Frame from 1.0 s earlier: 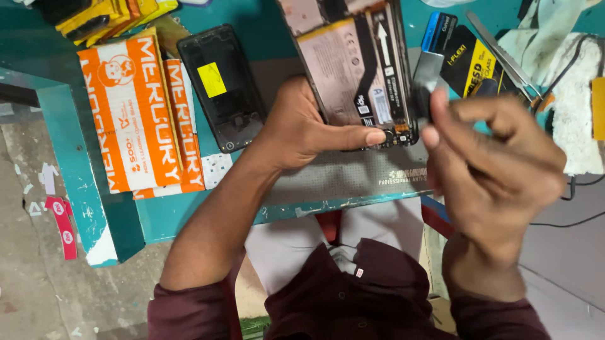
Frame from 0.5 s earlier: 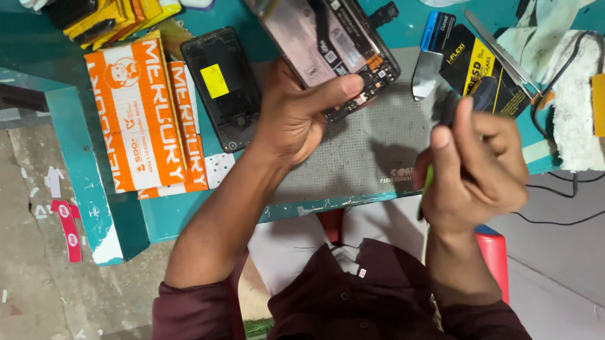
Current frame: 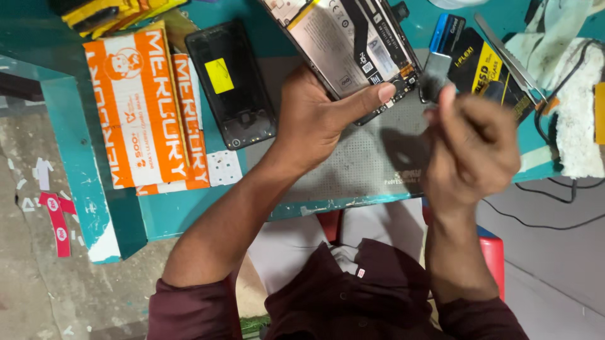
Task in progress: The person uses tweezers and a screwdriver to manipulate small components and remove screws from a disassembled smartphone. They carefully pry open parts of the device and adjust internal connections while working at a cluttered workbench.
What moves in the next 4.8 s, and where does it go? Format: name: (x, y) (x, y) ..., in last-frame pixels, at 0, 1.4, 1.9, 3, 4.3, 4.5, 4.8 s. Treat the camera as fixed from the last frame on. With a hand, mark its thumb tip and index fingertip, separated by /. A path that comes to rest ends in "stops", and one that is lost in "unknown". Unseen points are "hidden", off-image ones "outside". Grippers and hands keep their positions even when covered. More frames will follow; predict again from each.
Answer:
opened smartphone with exposed battery: (342, 42) (362, 51) (360, 53) (351, 44) (328, 37) (336, 42) (339, 44)
green-handled tweezers: hidden (564, 42) (543, 46) hidden hidden hidden hidden
small black phone module: (436, 91) hidden hidden (439, 91) (440, 99) (418, 90) (410, 96)
left hand: (388, 93)/(386, 79) (386, 116)/(385, 80) (380, 93)/(384, 86) (380, 93)/(380, 71) (373, 85)/(373, 59) (383, 92)/(385, 75) (386, 97)/(390, 83)
right hand: (429, 110)/(430, 98) (437, 83)/(420, 93) (398, 102)/(393, 105) (442, 108)/(458, 92) (439, 111)/(448, 110) (427, 106)/(434, 109) (422, 113)/(425, 116)

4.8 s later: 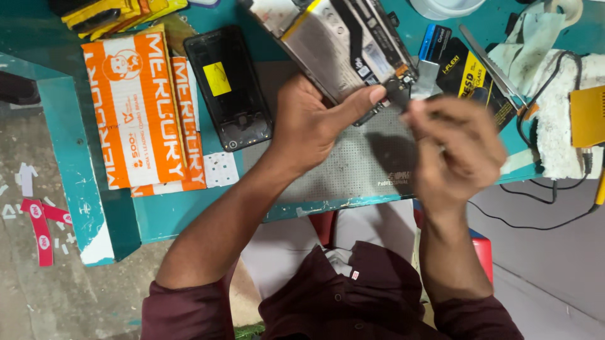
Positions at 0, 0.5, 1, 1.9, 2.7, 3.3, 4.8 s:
opened smartphone with exposed battery: (333, 45) (334, 49) (338, 54) (365, 68) (372, 70) (356, 65) (334, 59)
green-handled tweezers: hidden (446, 165) (366, 154) stops
small black phone module: (399, 95) (470, 101) stops
left hand: (377, 95)/(380, 82) (377, 104)/(378, 88) (382, 110)/(381, 87) (385, 130)/(384, 123) (386, 132)/(386, 120) (384, 118)/(384, 106) (374, 94)/(369, 78)
right hand: (410, 111)/(413, 113) (457, 125)/(474, 99) (403, 104)/(413, 58) (396, 111)/(404, 125) (400, 117)/(409, 134) (404, 110)/(409, 129) (395, 100)/(391, 117)

